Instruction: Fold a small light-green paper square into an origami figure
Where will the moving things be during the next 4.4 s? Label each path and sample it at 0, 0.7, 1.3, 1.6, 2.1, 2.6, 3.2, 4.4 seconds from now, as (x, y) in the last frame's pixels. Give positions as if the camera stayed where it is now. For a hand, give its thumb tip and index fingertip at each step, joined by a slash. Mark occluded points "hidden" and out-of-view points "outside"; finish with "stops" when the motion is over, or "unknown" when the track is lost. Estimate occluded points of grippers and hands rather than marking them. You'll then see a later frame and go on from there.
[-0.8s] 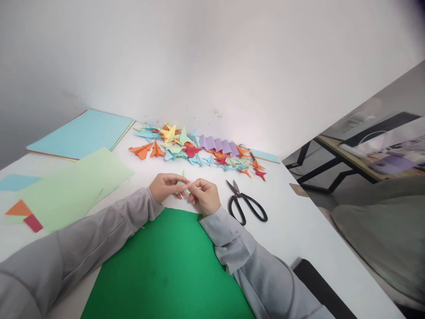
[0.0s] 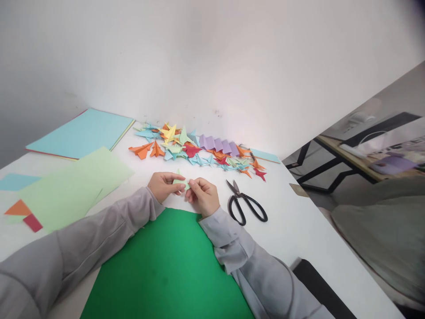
left hand: (189, 187)/(185, 179) (188, 187)/(185, 182) (188, 187)/(184, 178) (188, 187)/(184, 178) (185, 188)/(184, 175) (185, 179)/(188, 173) (185, 178)/(188, 174) (184, 183)/(184, 180)

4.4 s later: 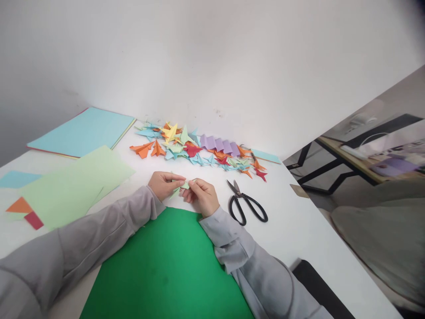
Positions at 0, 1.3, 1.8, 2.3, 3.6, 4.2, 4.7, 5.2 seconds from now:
left hand: (185, 182)/(185, 179) (185, 184)/(185, 178) (186, 185)/(185, 176) (187, 187)/(187, 178) (187, 186)/(186, 176) (186, 186)/(186, 174) (182, 173)/(182, 166) (187, 189)/(186, 182)

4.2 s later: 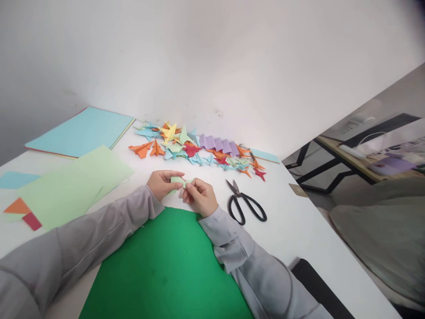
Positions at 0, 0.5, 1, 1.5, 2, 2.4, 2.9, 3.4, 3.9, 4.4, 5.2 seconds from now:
light-green folded origami figure: (179, 181) (180, 180) (183, 179) (187, 179) (186, 182) (187, 186) (187, 187) (186, 187) (186, 187) (187, 190) (188, 192)
left hand: (185, 186)/(185, 174) (180, 173)/(181, 165) (186, 188)/(185, 182) (188, 189)/(184, 178) (187, 190)/(184, 179) (188, 186)/(187, 178) (186, 182)/(186, 179) (185, 182)/(185, 178) (187, 189)/(187, 178) (185, 191)/(189, 187) (188, 192)/(190, 187)
right hand: (185, 183)/(187, 192) (186, 182)/(190, 190) (184, 184)/(187, 185) (189, 180)/(193, 183) (183, 185)/(184, 183) stops

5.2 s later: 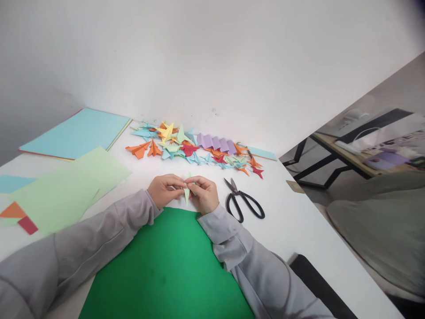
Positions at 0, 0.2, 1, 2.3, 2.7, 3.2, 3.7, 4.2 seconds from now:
light-green folded origami figure: (187, 192) (187, 190) (183, 184) stops
left hand: (186, 192)/(189, 187) (186, 191)/(189, 188) (186, 187)/(182, 185) (183, 182)/(175, 180) (187, 190)/(185, 181) (184, 187)/(185, 184) (183, 185)/(183, 182) (182, 178)/(181, 182)
right hand: (187, 184)/(185, 182) (187, 183)/(185, 182) (186, 184)/(184, 181) (180, 188)/(181, 189) (181, 186)/(181, 186) (180, 188)/(181, 190) (179, 189)/(180, 190) (184, 185)/(180, 191)

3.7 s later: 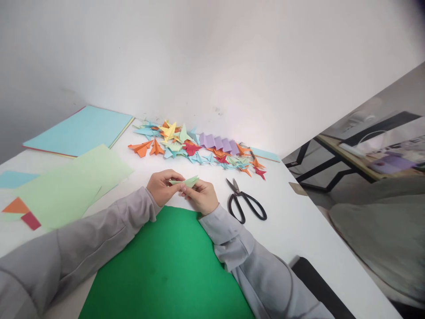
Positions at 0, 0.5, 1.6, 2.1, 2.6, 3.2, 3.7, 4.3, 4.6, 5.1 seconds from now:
left hand: (185, 184)/(185, 181) (184, 177)/(183, 181) (184, 174)/(182, 182) (189, 189)/(185, 182) (190, 192)/(183, 183) (190, 189)/(185, 180) (188, 180)/(183, 181) stops
right hand: (181, 188)/(181, 189) (186, 184)/(182, 190) (183, 185)/(185, 193) (187, 182)/(186, 188) (182, 187)/(184, 190) (186, 182)/(186, 189) (185, 183)/(187, 190) (189, 180)/(189, 183) stops

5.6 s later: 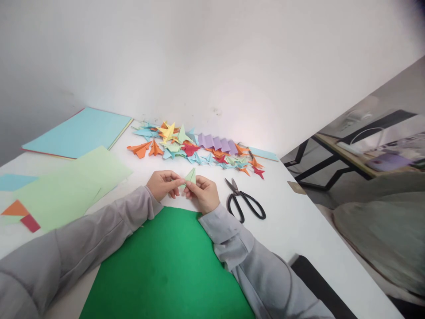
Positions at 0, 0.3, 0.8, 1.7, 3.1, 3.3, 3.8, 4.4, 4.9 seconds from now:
left hand: (188, 181)/(182, 183) (188, 184)/(180, 180) (185, 176)/(180, 177) (180, 173)/(178, 170) stops

